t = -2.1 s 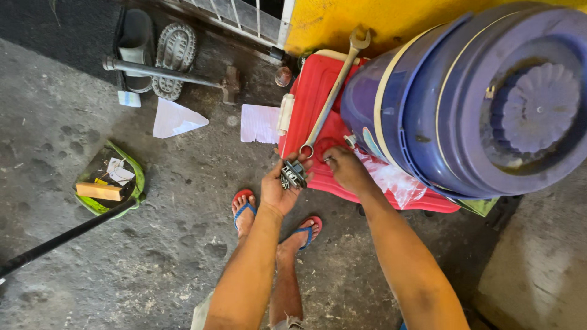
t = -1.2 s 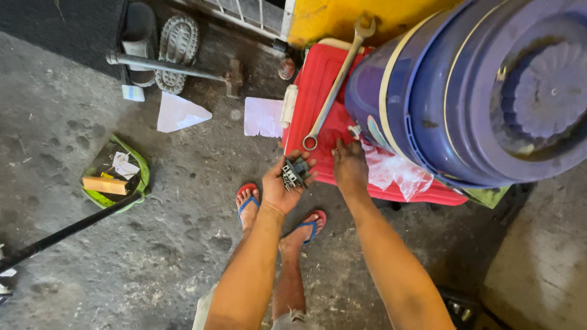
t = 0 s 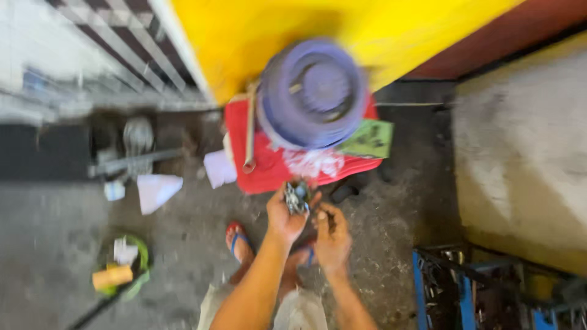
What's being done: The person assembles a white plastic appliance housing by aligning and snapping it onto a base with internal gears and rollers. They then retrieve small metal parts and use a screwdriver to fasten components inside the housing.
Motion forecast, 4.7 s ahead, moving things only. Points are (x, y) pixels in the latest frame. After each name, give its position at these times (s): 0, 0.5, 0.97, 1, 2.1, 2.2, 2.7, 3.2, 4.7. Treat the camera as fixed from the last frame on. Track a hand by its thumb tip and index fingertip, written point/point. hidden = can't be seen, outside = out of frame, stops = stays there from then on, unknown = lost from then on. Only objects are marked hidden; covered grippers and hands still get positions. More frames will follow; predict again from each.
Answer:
black electrical connector block: (296, 194) (445, 244) outside outside outside outside outside outside outside
handful of small screws: (293, 205) (432, 244) outside outside outside outside outside outside outside
small silver metal bracket: (301, 191) hidden hidden hidden hidden hidden hidden outside outside
left hand: (282, 183)/(298, 178) (443, 222)/(460, 229) (548, 315)/outside (548, 321)/outside outside outside outside outside outside
right hand: (322, 215)/(323, 208) (528, 300)/(532, 296) outside outside outside outside outside outside outside

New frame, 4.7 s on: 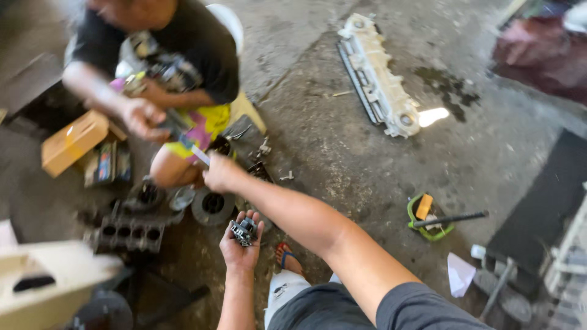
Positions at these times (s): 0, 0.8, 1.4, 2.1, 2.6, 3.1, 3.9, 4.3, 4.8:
black electrical connector block: (244, 231) (315, 114) (325, 36) outside (344, 9) (332, 40) hidden hidden (333, 39)
handful of small screws: (240, 239) (317, 106) (326, 21) (333, 5) outside (325, 33) (333, 31) (336, 32) (341, 35)
small silver metal bracket: (249, 223) (327, 98) (335, 16) hidden hidden hidden (342, 31) stops
long screwdriver with blue-black handle: (194, 149) (378, 86) (377, 22) outside outside (336, 24) (352, 15) (352, 33) (353, 36)
left hand: (229, 219)/(242, 210) (315, 88)/(327, 87) (325, 7)/(335, 6) outside outside (328, 26)/(334, 26) (335, 25)/(337, 26) (341, 24)/(344, 25) (347, 26)/(348, 29)
right hand: (196, 170)/(206, 160) (374, 92)/(369, 95) (378, 9)/(366, 14) outside outside (330, 21)/(332, 24) (345, 15)/(346, 16) (349, 37)/(354, 36) (355, 39)/(359, 39)

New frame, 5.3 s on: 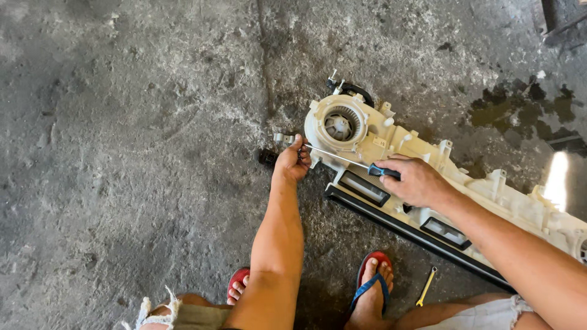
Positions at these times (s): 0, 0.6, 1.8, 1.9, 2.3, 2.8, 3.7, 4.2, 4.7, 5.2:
handful of small screws: (300, 157) (319, 169) (321, 173) (319, 174) hidden hidden hidden hidden (292, 179) (293, 163)
long screwdriver with blue-black handle: (360, 165) (358, 183) (355, 185) (355, 185) (352, 182) (351, 180) (340, 133) (342, 127) stops
long white plastic blower housing: (449, 188) (445, 193) (445, 191) (444, 191) (444, 191) (444, 191) (441, 200) stops
left hand: (300, 127)/(307, 136) (321, 146)/(325, 151) (319, 152)/(321, 155) (319, 151)/(321, 154) (321, 152)/(324, 156) (321, 152)/(322, 158) (313, 164)/(311, 169) (316, 173)/(310, 173) (294, 157)/(296, 158) (296, 142)/(298, 137)
right hand: (383, 178)/(377, 165) (382, 205)/(384, 188) (382, 212)/(376, 187) (381, 211)/(374, 186) (376, 208)/(370, 183) (377, 204)/(370, 183) (335, 103)/(334, 98) (344, 111)/(346, 102) (361, 124)/(328, 119) (340, 101)/(341, 91)

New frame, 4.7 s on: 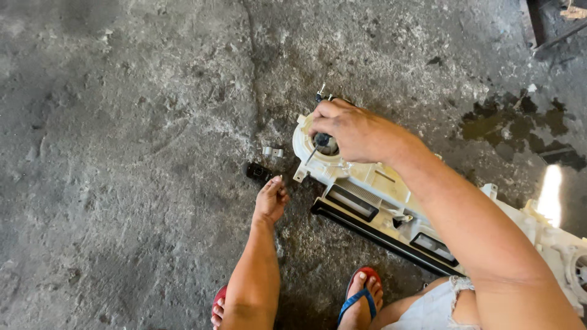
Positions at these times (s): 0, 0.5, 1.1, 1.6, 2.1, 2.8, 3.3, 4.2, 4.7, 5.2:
handful of small screws: (279, 192) (280, 176) (277, 172) (279, 172) stops
left hand: (281, 170)/(283, 171) (282, 155)/(284, 151) (278, 151)/(281, 143) (281, 150)/(283, 145) (279, 148)/(282, 141) (280, 148)/(283, 143) stops
right hand: (341, 141)/(308, 135) (319, 117)/(322, 107) (315, 116)/(316, 96) (325, 119)/(331, 108) (321, 128)/(322, 111) (328, 128)/(326, 106) (327, 132)/(327, 101) (322, 131)/(322, 104) (320, 124)/(336, 116) (316, 126)/(332, 106)

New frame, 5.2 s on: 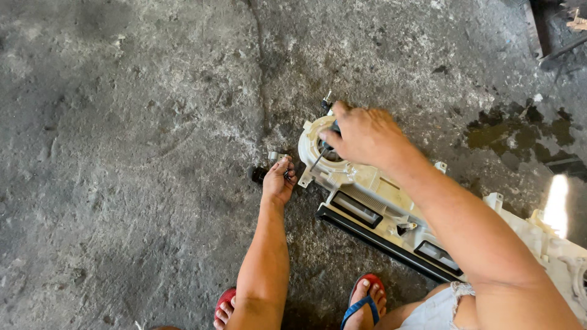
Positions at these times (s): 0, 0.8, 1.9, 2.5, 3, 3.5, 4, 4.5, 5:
handful of small screws: (288, 176) (301, 154) hidden hidden hidden hidden hidden hidden hidden
long screwdriver with blue-black handle: (327, 146) (328, 141) (455, 178) (469, 191) (439, 183) (431, 158) (412, 146) (403, 134) (393, 140)
left hand: (287, 151)/(291, 151) (293, 132)/(297, 131) (346, 144)/(351, 152) (382, 158)/(386, 167) (366, 166)/(375, 168) (365, 171)/(373, 168) (365, 172)/(372, 168) (365, 172)/(371, 168) (374, 177)/(379, 179)
right hand: (323, 132)/(339, 113) (324, 136)/(336, 126) (503, 200)/(503, 184) (521, 210)/(530, 197) (473, 213)/(484, 194) (460, 181)/(464, 160) (434, 166)/(434, 149) (421, 149)/(415, 132) (422, 155)/(396, 137)

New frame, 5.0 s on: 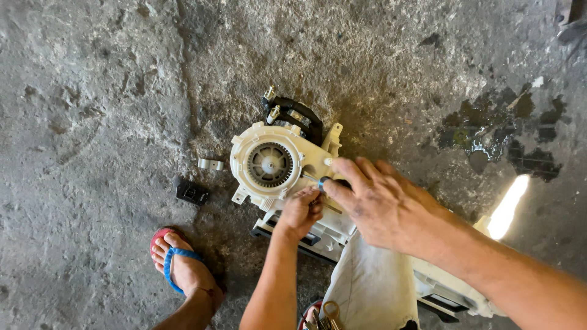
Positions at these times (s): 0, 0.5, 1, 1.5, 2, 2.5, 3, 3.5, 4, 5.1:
handful of small screws: hidden (261, 188) (266, 180) (263, 175) (267, 177) (270, 178) (271, 176) (268, 182) hidden hidden
long screwdriver with blue-black handle: (324, 183) (322, 186) (315, 183) (316, 175) (318, 176) (318, 180) (314, 185) (332, 172) (322, 175) (315, 174)
left hand: (317, 186)/(323, 188) (255, 171)/(266, 162) (260, 158)/(266, 154) (256, 155)/(262, 146) (260, 157)/(264, 146) (265, 156)/(269, 144) (269, 154)/(270, 143) (265, 160)/(273, 156) (296, 170)/(305, 164) (293, 174)/(301, 169)
right hand: (354, 206)/(326, 181) (345, 193)/(337, 169) (319, 180)/(335, 166) (323, 168)/(334, 137) (317, 172)/(330, 147) (324, 189)/(330, 167) (331, 197)/(334, 194) (351, 178)/(340, 171) (347, 180)/(352, 171) (346, 181)/(347, 171)

